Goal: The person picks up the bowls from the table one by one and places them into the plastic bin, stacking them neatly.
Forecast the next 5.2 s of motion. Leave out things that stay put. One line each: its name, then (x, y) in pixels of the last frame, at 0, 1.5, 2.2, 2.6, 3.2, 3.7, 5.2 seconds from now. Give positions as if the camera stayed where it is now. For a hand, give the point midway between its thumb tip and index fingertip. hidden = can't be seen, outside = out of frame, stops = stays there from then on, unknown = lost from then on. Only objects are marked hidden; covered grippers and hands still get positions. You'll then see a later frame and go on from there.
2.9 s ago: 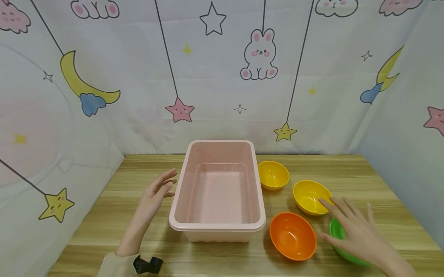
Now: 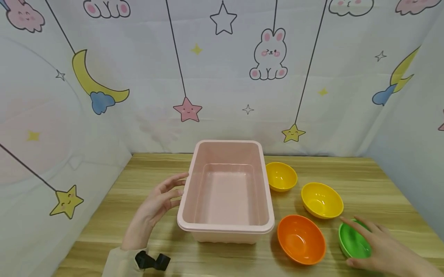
green plastic bowl: (361, 244) (362, 247) (358, 239) (353, 231) (346, 225) (337, 220) (315, 207)
right hand: (336, 237) (337, 238) (334, 235) (328, 228) (320, 223) (313, 220) (292, 209)

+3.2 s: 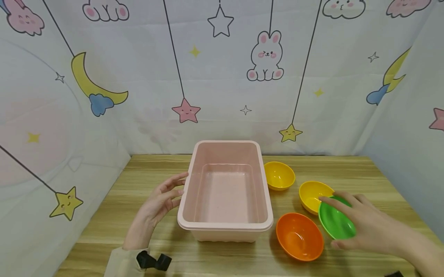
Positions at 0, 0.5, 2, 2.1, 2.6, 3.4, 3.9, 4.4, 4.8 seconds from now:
green plastic bowl: (341, 220) (333, 215) (311, 203) (310, 202) (302, 196) (288, 188) (281, 181) (271, 177) (269, 175)
right hand: (318, 220) (310, 217) (290, 206) (289, 206) (282, 201) (269, 192) (262, 185) (254, 181) (252, 179)

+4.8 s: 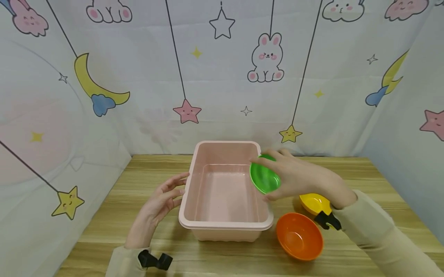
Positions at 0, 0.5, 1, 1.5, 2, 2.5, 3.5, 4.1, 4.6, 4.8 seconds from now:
green plastic bowl: (269, 175) (264, 173) (254, 168) (247, 167) (241, 166) (233, 164) (227, 161) (222, 165) (223, 168) (224, 169)
right hand: (252, 178) (247, 176) (237, 174) unknown

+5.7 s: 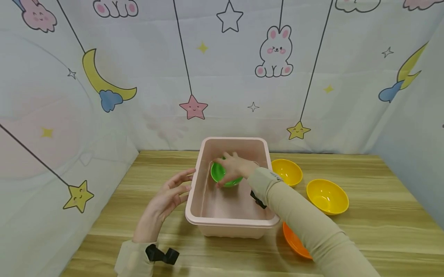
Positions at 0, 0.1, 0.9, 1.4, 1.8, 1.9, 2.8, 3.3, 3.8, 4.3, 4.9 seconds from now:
right hand: (211, 172) (210, 173) (211, 176) (212, 178) (212, 177) (212, 177) (215, 173) (215, 171) (217, 172) (220, 172) (225, 171)

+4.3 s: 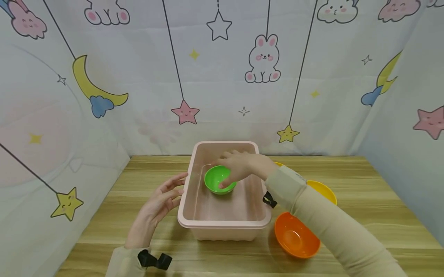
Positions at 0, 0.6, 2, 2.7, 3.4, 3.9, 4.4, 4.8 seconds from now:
right hand: (212, 175) (217, 174) (235, 177) (250, 184) (258, 190) (263, 196) (269, 205) (272, 212)

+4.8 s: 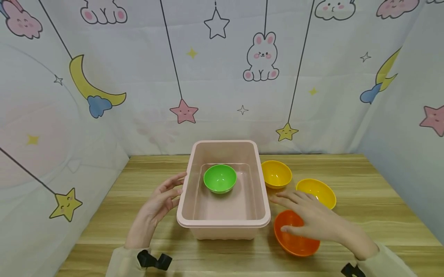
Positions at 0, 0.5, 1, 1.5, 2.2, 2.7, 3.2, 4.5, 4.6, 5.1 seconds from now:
right hand: (271, 211) (272, 219) (274, 225) (275, 227) (275, 232) (276, 234) (276, 234) (276, 232) (276, 232) (276, 229)

